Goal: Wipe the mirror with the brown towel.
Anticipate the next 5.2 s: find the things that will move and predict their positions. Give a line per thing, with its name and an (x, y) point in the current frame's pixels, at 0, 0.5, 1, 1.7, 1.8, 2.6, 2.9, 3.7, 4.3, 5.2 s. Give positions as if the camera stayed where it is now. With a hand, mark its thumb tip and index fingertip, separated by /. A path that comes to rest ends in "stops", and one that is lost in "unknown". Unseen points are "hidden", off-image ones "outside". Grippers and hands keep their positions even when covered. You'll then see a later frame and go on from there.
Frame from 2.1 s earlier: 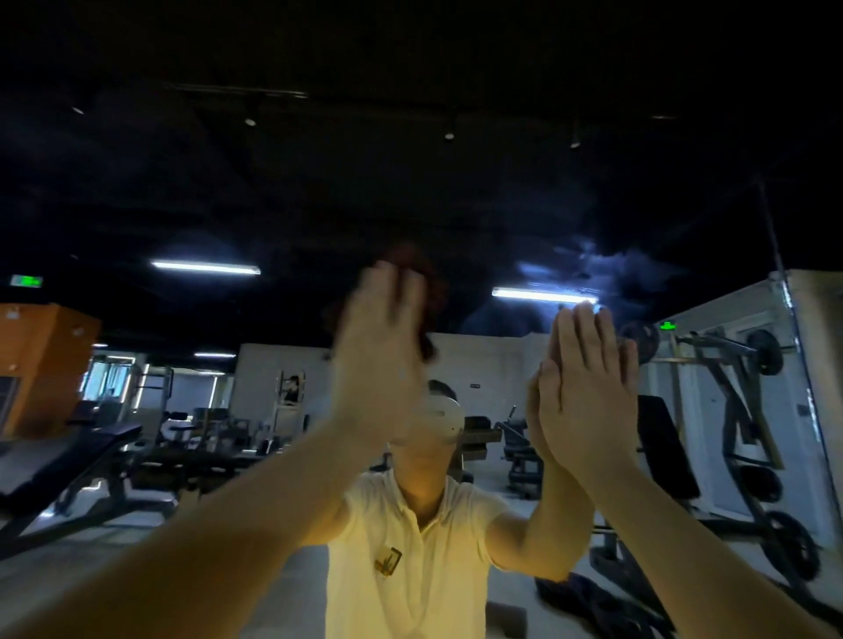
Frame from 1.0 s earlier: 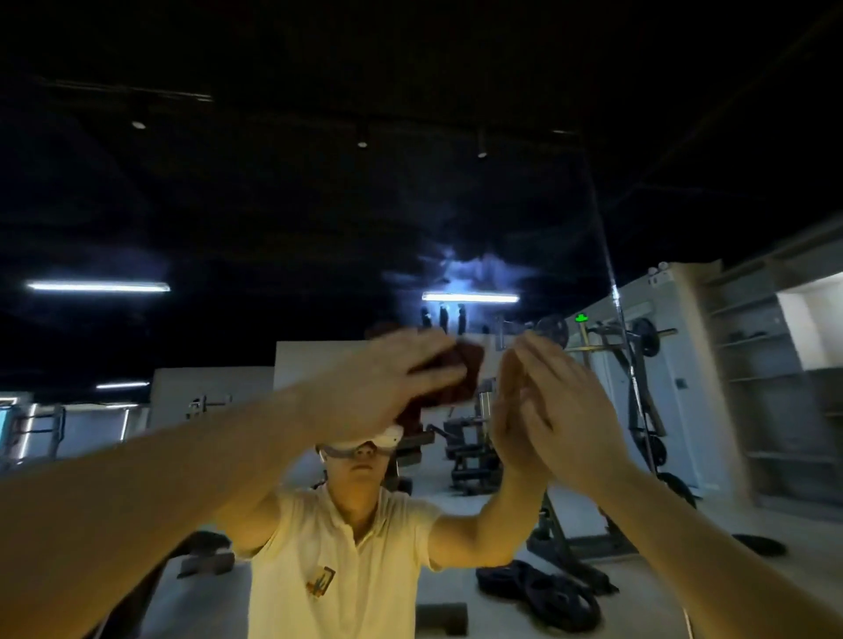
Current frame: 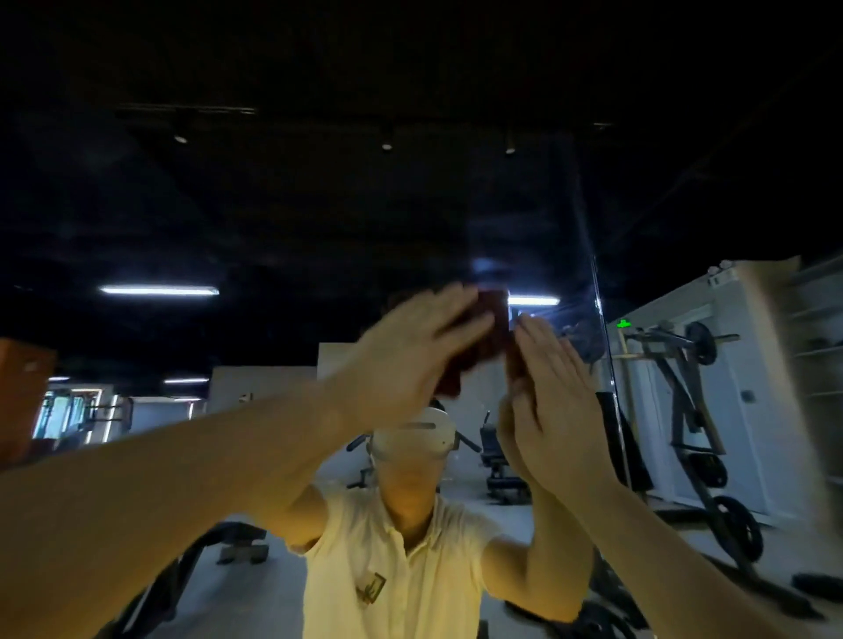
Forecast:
brown towel: (457, 335) (480, 295) (240, 285) (223, 351) (310, 354) (416, 472) (473, 548) outside outside outside
left hand: (442, 365)/(480, 312) (475, 327)/(497, 262) (265, 304)/(229, 251) (255, 370)/(210, 324) (348, 381)/(310, 325) (458, 516)/(430, 445) (483, 592)/(479, 511) outside outside outside
right hand: (521, 375)/(520, 325) (519, 387)/(518, 337) (500, 392)/(520, 341) (502, 402)/(520, 343) (504, 410)/(518, 346) (536, 588)/(539, 498) (574, 615)/(561, 538) outside outside outside

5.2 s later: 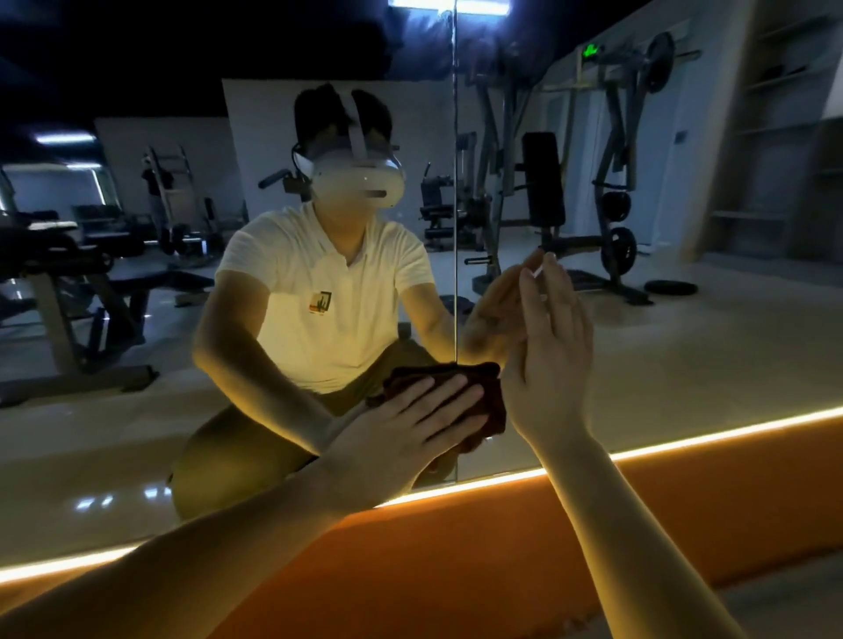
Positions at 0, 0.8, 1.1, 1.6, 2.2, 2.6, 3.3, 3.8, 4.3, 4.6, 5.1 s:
brown towel: (448, 402) (400, 153) (388, 263) (386, 181) (381, 0) outside outside outside outside outside outside
left hand: (426, 442)/(475, 403) (366, 223)/(416, 133) (362, 311)/(424, 256) (355, 239)/(417, 158) (352, 72)/outside outside outside outside outside outside outside
right hand: (525, 326)/(537, 269) (513, 268)/(529, 214) (491, 158)/(525, 65) (498, 171)/(521, 81) (540, 25)/outside outside outside outside outside outside outside

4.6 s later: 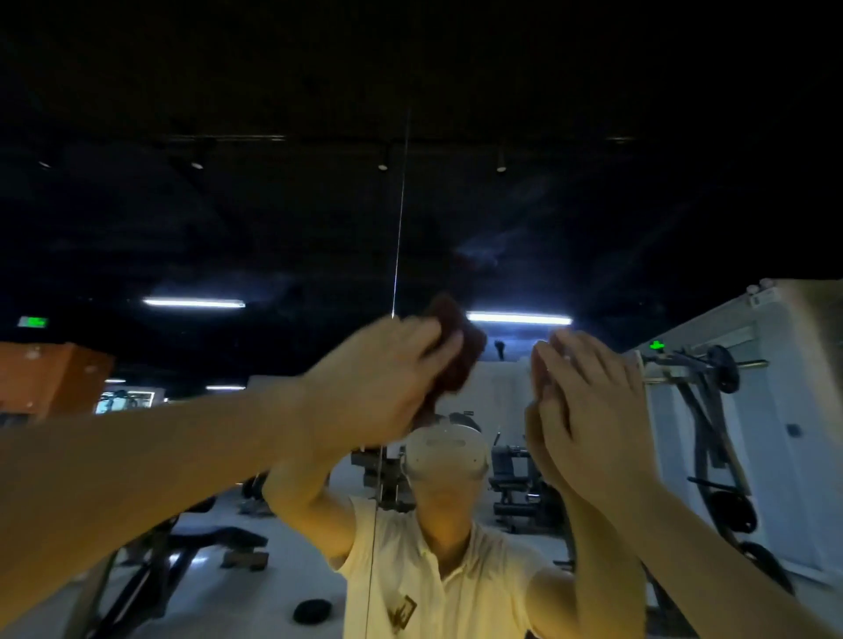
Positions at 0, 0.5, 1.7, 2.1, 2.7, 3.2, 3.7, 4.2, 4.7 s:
brown towel: (437, 352) (479, 246) (411, 336) (554, 417) (510, 481) (417, 596) outside outside outside
left hand: (429, 399)/(456, 327) (492, 270)/(487, 214) (432, 362)/(405, 295) (564, 465)/(561, 381) (530, 528)/(506, 440) outside/(402, 562) outside outside outside
right hand: (550, 383)/(550, 343) (576, 379)/(574, 331) (597, 442)/(600, 380) (622, 488)/(615, 416) (668, 630)/(663, 533) outside/(678, 608) outside outside outside

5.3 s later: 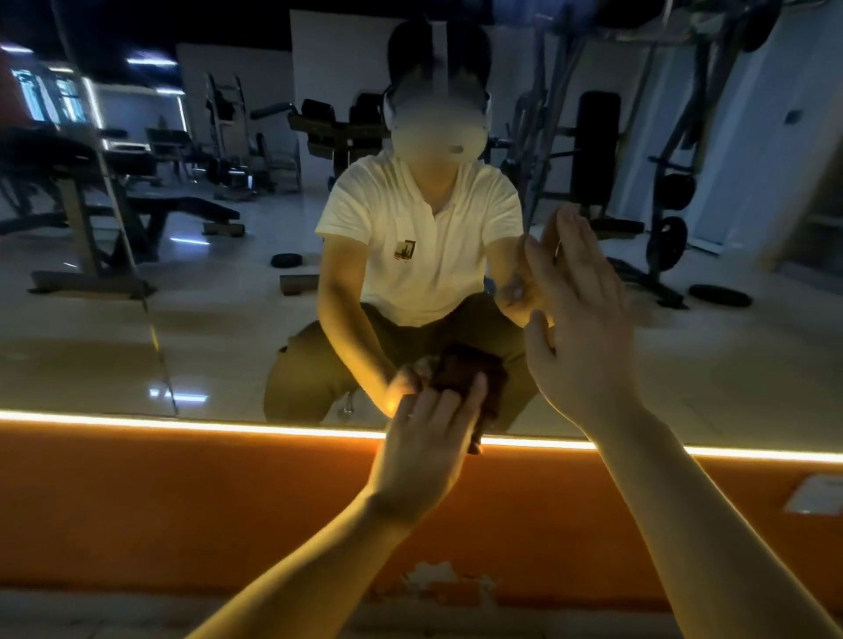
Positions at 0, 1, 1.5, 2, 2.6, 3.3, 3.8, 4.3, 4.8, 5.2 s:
brown towel: (462, 391) (397, 206) (412, 95) (416, 68) outside outside outside outside outside outside
left hand: (468, 430)/(474, 376) (396, 254)/(431, 202) (400, 161)/(460, 78) (381, 151)/(450, 78) outside outside outside outside outside outside
right hand: (538, 304)/(538, 232) (537, 232)/(555, 166) (537, 111)/(539, 36) outside outside outside outside outside outside outside

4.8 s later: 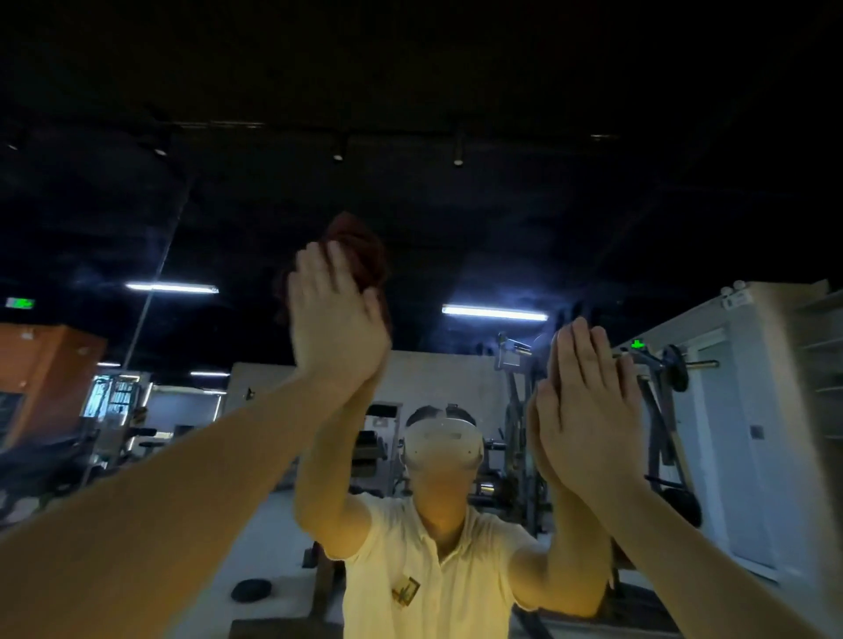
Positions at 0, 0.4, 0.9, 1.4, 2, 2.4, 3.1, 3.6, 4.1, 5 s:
brown towel: (337, 270) (472, 352) (513, 232) (335, 220) (522, 338) (335, 337) (288, 402) (555, 507) (358, 546) outside
left hand: (368, 288)/(330, 246) (467, 384)/(474, 320) (535, 252)/(537, 199) (352, 230)/(340, 187) (543, 374)/(542, 317) (377, 349)/(325, 316) (316, 444)/(291, 394) (580, 564)/(571, 480) (406, 584)/(357, 526) outside
right hand: (550, 377)/(571, 332) (557, 388)/(573, 338) (568, 368)/(582, 330) (560, 327)/(570, 304) (569, 387)/(567, 336) (556, 422)/(567, 353) (559, 450)/(583, 392) (633, 571)/(646, 493) outside/(625, 605) outside

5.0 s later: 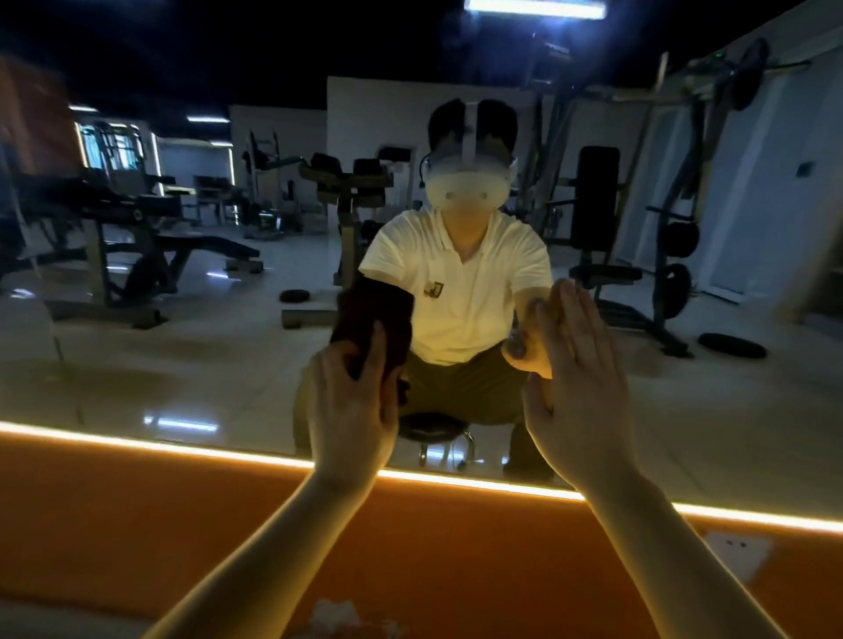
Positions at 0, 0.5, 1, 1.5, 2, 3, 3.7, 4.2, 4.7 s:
brown towel: (370, 335) (390, 389) (553, 431) (546, 294) (563, 122) (618, 56) outside outside outside
left hand: (392, 367)/(371, 320) (377, 428)/(392, 385) (533, 480)/(567, 435) (523, 343)/(569, 296) (521, 171)/(570, 108) (565, 115)/(628, 70) outside (527, 89)/outside (647, 48)/outside
right hand: (537, 368)/(550, 298) (588, 361)/(609, 299) (678, 368)/(713, 303) (626, 359)/(670, 290) (668, 220)/(701, 155) outside outside outside outside

